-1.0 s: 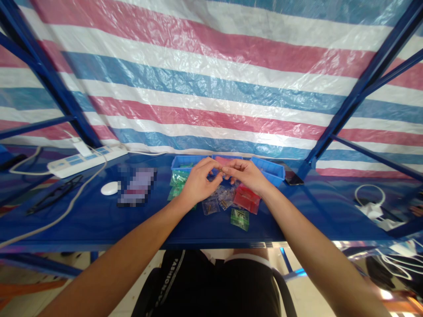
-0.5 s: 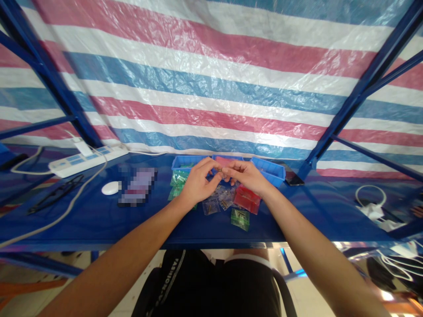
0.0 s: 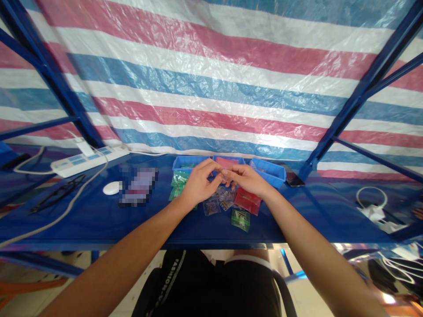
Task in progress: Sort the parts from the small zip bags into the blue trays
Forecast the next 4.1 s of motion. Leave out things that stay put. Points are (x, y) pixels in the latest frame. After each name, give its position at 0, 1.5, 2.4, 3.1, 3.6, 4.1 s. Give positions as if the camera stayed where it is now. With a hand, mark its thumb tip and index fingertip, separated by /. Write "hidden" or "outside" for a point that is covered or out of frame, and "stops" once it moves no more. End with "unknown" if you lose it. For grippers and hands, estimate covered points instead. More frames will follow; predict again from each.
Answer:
right hand: (224, 173)/(221, 179) (225, 171)/(226, 173) (225, 172)/(225, 173) (225, 172)/(227, 174) (225, 172)/(226, 174) (227, 169)/(227, 170)

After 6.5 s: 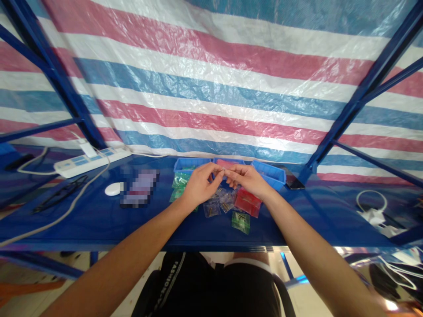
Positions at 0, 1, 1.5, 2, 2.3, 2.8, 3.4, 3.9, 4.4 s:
small clear zip bag: (224, 175) (229, 177) (228, 176) (226, 176) (224, 175) (223, 176) (224, 188) (223, 187) (222, 175)
left hand: (223, 173)/(223, 174) (228, 180)/(231, 170) (223, 176)/(227, 166) (222, 176)/(223, 173) (223, 175)/(223, 167) (227, 181)/(229, 171) (226, 190)/(233, 186) (222, 185)/(230, 185) (223, 176)/(230, 169)
right hand: (226, 173)/(224, 177) (230, 168)/(232, 177) (232, 163)/(232, 177) (227, 170)/(228, 175) (226, 174)/(225, 175) (233, 166)/(236, 169) (248, 166)/(241, 166) (237, 169)/(237, 172) (230, 171)/(228, 170)

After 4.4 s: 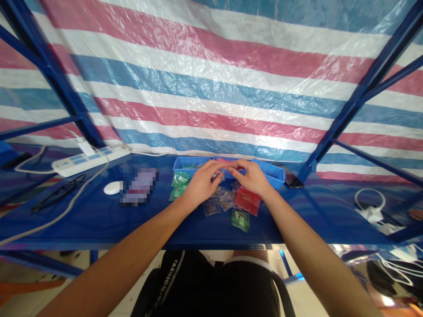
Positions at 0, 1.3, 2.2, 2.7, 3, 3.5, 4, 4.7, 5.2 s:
left hand: (222, 174)/(230, 168) (222, 174)/(229, 164) (223, 179)/(231, 173) (226, 179)/(231, 178) (224, 175)/(228, 171) (225, 176)/(228, 165) (226, 178)/(231, 168) (226, 179)/(229, 176) (226, 181)/(230, 177)

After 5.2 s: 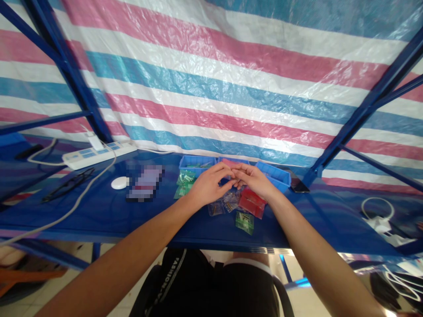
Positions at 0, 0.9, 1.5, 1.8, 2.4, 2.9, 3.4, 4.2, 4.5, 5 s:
left hand: (233, 182)/(237, 178) (233, 183)/(236, 180) (229, 178)/(232, 169) (231, 178)/(235, 164) (232, 180)/(236, 164) (234, 183)/(244, 168) (234, 180)/(240, 177) (232, 177)/(235, 164) (235, 181)/(238, 166) (232, 179)/(240, 172)
right hand: (233, 172)/(229, 172) (233, 172)/(229, 170) (233, 173)/(233, 176) (233, 173)/(233, 176) (231, 176)/(233, 177) (238, 169)/(238, 171) (237, 167)/(237, 174) (234, 173)/(233, 174) (235, 170)/(235, 171) (235, 171)/(236, 170)

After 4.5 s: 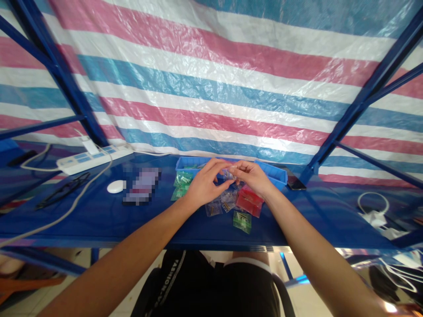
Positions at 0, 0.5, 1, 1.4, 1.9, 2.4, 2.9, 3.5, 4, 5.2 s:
small clear zip bag: (228, 174) (230, 177) (233, 185) (227, 177) (227, 174) (231, 176) (228, 173) (207, 147) (204, 159) hidden
left hand: (231, 181)/(233, 167) (228, 180)/(236, 172) (233, 185)/(237, 181) (227, 176)/(229, 170) (231, 179)/(233, 167) (231, 179)/(233, 176) (226, 174)/(223, 165) (207, 155)/(210, 147) (202, 160)/(204, 155) (217, 181)/(219, 179)
right hand: (231, 170)/(231, 171) (231, 171)/(232, 171) (229, 187)/(228, 185) (230, 171)/(226, 174) (231, 172)/(231, 168) (232, 169)/(232, 171) (231, 170)/(230, 173) (240, 158)/(236, 166) (238, 161)/(235, 163) (254, 162)/(254, 162)

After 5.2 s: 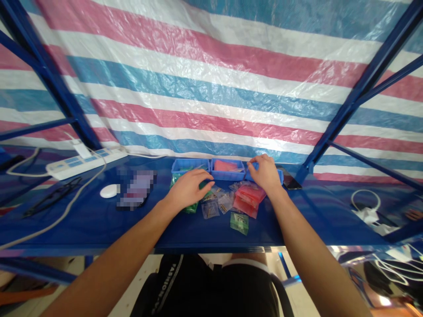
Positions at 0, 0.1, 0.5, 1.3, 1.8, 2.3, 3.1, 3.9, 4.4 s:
pile of green zip bags: (189, 204) (189, 204) (189, 204) (195, 195) (199, 198) (203, 201) (197, 208) stops
green zip bag of parts: (205, 190) (205, 190) (205, 190) (205, 190) (208, 186) (216, 186) (226, 169) (224, 169) (227, 173)
left hand: (213, 183)/(215, 181) (206, 176)/(206, 177) (202, 175)/(200, 176) (201, 195)/(191, 176) (206, 209)/(201, 187) (206, 188)/(212, 184) (224, 172)/(224, 157) (222, 171)/(224, 166) (229, 182)/(232, 164)
right hand: (250, 163)/(250, 163) (248, 163)/(247, 164) (246, 163)/(245, 166) (245, 163)/(244, 167) (244, 163)/(244, 168) (242, 163)/(243, 168) (229, 170)/(230, 166) (232, 166)/(227, 167) (232, 169)/(231, 164)

